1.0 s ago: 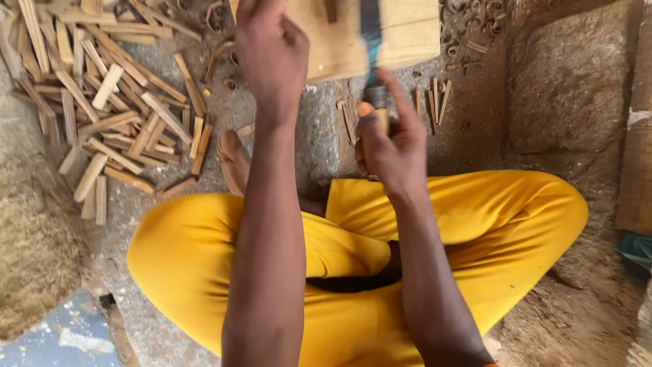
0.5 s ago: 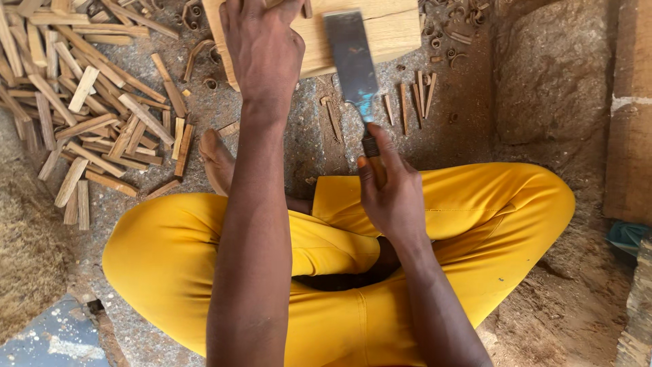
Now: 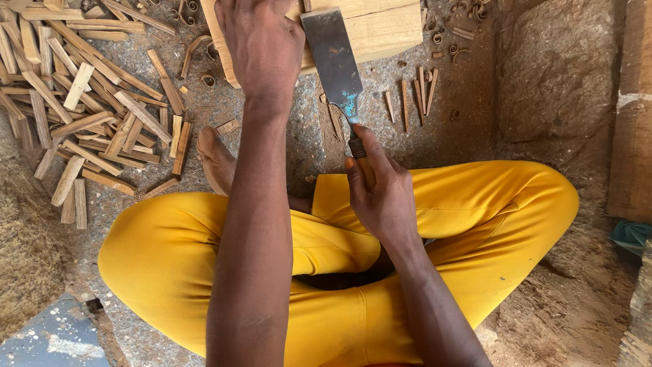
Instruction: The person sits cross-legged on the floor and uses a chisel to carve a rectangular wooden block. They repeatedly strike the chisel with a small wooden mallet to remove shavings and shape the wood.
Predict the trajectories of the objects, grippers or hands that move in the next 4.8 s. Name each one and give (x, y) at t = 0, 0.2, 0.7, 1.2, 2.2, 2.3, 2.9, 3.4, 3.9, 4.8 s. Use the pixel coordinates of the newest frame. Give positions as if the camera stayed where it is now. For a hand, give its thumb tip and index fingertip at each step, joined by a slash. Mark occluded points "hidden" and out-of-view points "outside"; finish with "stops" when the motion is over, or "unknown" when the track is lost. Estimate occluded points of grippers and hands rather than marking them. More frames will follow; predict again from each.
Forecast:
wide flat chisel with blue neck: (345, 94) (346, 88) (337, 69) (301, 11) (341, 94) (337, 74) (337, 77) (331, 49) (390, 48) (369, 89)
small thin wooden stick: (307, 5) hidden hidden hidden outside outside outside outside outside (315, 20)
left hand: (284, 19)/outside (286, 17)/outside (311, 49)/(319, 19) outside (319, 85)/(323, 47) (322, 67)/(320, 35) (316, 70)/(321, 22) (302, 60)/(320, 14) (287, 13)/outside (297, 25)/outside
right hand: (350, 162)/(358, 125) (349, 155)/(358, 117) (338, 139)/(345, 96) (307, 70)/(308, 27) (341, 146)/(344, 107) (343, 146)/(345, 107) (334, 125)/(335, 78) (332, 115)/(335, 69) (376, 117)/(390, 81) (360, 152)/(376, 116)

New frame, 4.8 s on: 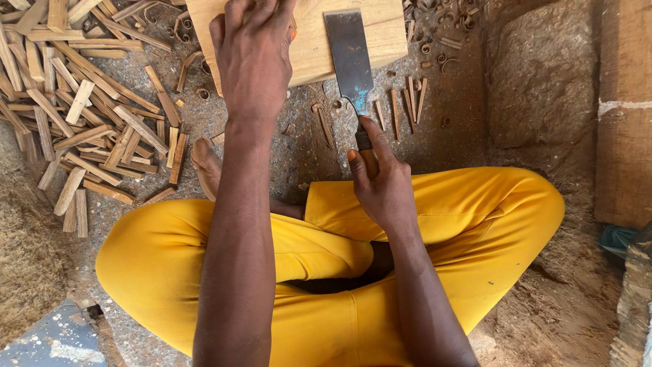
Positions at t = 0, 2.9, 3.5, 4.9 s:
wide flat chisel with blue neck: (358, 92) (327, 99) (298, 42) (337, 97)
left hand: (288, 33)/outside (283, 46)/(294, 9) (287, 37)/outside (273, 26)/(284, 8)
right hand: (350, 153)/(365, 118) (337, 163)/(340, 126) (302, 96)/(303, 71) (341, 160)/(349, 127)

